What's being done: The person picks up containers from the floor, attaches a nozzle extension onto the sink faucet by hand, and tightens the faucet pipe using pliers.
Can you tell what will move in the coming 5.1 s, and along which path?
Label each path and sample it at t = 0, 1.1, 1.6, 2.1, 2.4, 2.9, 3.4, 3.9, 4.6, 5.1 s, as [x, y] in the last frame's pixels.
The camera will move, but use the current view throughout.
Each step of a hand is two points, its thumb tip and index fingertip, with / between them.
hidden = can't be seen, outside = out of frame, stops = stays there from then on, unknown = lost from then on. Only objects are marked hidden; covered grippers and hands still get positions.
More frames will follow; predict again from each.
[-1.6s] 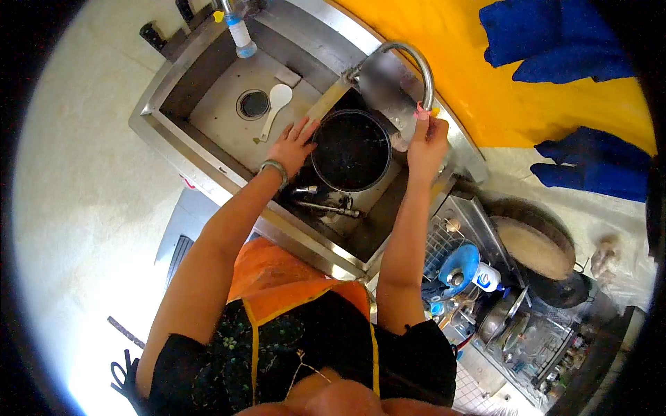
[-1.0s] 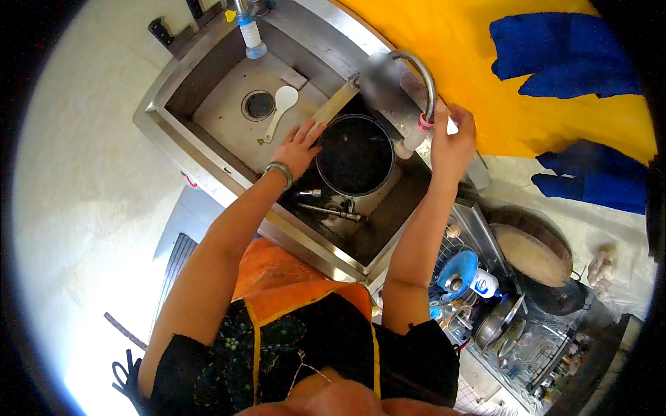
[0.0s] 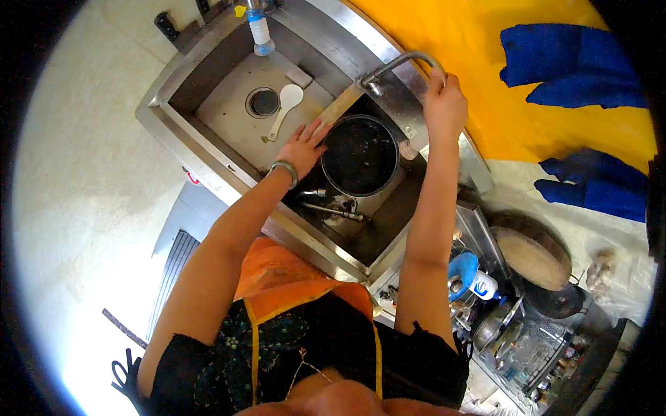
curved steel faucet with pink-collared nozzle: [434, 64] [428, 63] [426, 64] [423, 69] [421, 70] [421, 65] [416, 70] stops
right hand: [435, 69]/[442, 82] [424, 67]/[433, 80] [423, 70]/[430, 84] [458, 94]/[432, 91] [441, 117]/[412, 112] [423, 105]/[409, 106] [422, 132]/[408, 126] [382, 95]/[384, 88] [362, 105]/[369, 93] [370, 101]/[379, 92]

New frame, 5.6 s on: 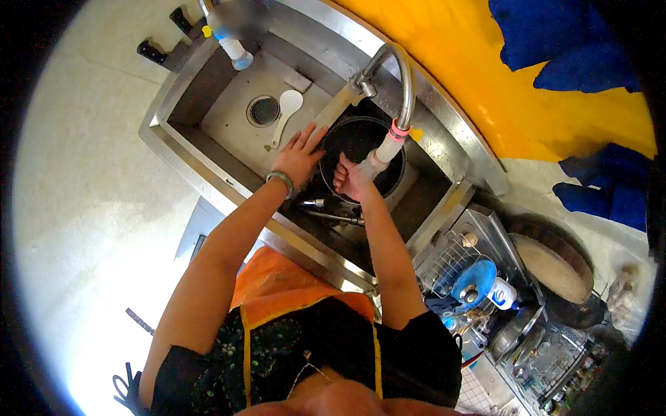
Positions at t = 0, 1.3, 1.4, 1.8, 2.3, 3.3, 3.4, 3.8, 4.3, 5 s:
right hand: [345, 152]/[344, 170] [376, 100]/[373, 97] [360, 125]/[358, 124] [347, 124]/[350, 100] [360, 112]/[374, 98] [412, 156]/[415, 155] [412, 150]/[414, 150] [377, 97]/[383, 88] [380, 85]/[379, 86] [388, 118]/[388, 116]

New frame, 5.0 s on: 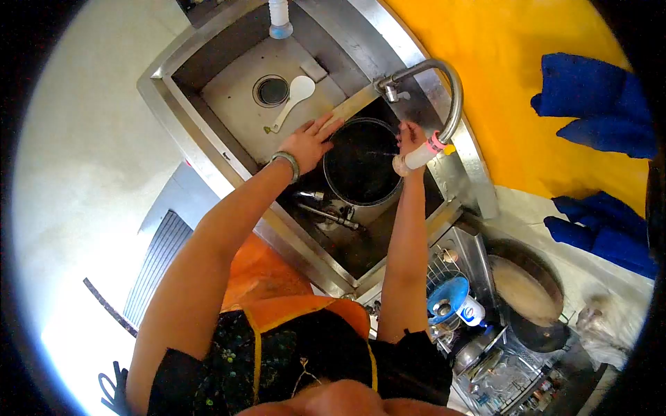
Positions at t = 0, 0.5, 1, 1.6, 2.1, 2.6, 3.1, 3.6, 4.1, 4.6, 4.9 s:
curved steel faucet with pink-collared nozzle: [452, 76] [452, 76] [452, 76] [452, 76] [452, 76] [452, 76] [452, 76] [452, 76] [462, 88] [437, 86] [422, 80]
left hand: [326, 149]/[330, 146] [328, 148]/[332, 142] [327, 148]/[330, 143] [327, 148]/[326, 147] [329, 147]/[330, 147] [348, 83]/[361, 75] [370, 78]/[381, 78] [373, 85]/[379, 78] stops
right hand: [402, 126]/[401, 125] [348, 111]/[358, 100] [360, 95]/[370, 81] [351, 93]/[365, 80] [346, 95]/[356, 97] [363, 100]/[382, 94] [365, 100]/[384, 96] [369, 102]/[385, 97] [396, 98]/[404, 98] [394, 99]/[394, 106] [394, 101]/[401, 100]

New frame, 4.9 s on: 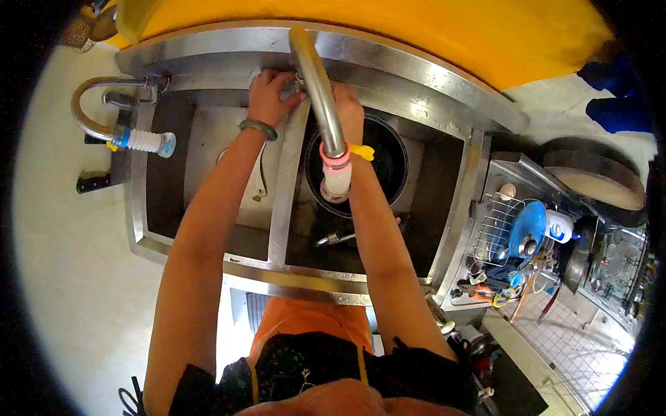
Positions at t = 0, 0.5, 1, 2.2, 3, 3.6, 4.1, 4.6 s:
curved steel faucet with pink-collared nozzle: [309, 62] [275, 56] [266, 39] [265, 50] stops
left hand: [297, 96]/[293, 77] [298, 95]/[294, 83] [292, 97]/[294, 81] [291, 99]/[290, 84] [300, 148]/[307, 124] [311, 176]/[314, 140] [300, 170]/[313, 139] [301, 169]/[315, 137]
right hand: [322, 95]/[328, 87] [320, 98]/[325, 92] [314, 107]/[318, 97] [335, 103]/[329, 84] [364, 162]/[369, 150] [355, 160]/[360, 151] [320, 112]/[311, 102] [327, 119]/[325, 105]

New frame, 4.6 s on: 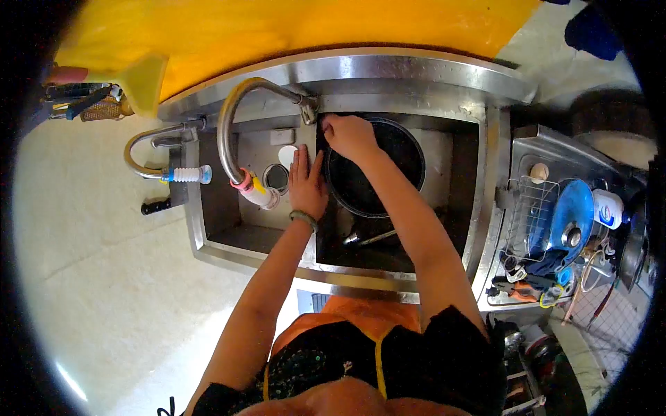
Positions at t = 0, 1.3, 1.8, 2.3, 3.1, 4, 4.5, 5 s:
right hand: [330, 132]/[328, 119] [330, 116]/[317, 99] [332, 119]/[316, 98] [335, 118]/[318, 97] [339, 134]/[326, 105] [329, 137]/[319, 105] [329, 143]/[320, 110] [330, 132]/[324, 114]

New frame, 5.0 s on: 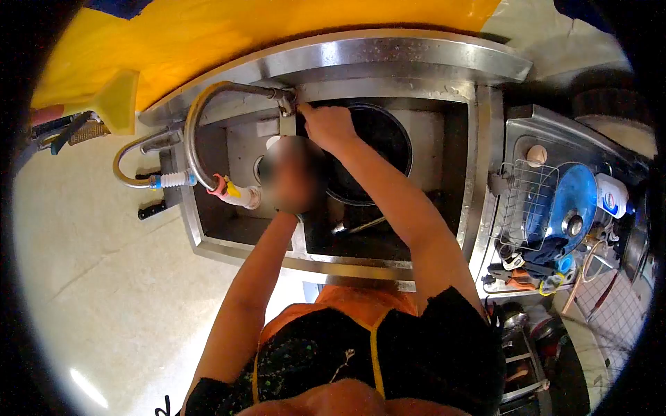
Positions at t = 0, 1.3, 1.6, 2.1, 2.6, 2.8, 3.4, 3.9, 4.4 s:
right hand: [310, 122]/[301, 105] [307, 117]/[298, 88] [305, 123]/[297, 92] [305, 113]/[294, 90] [311, 137]/[295, 109] [311, 124]/[302, 98] [312, 126]/[303, 102] [302, 109]/[299, 88] [307, 114]/[297, 91]

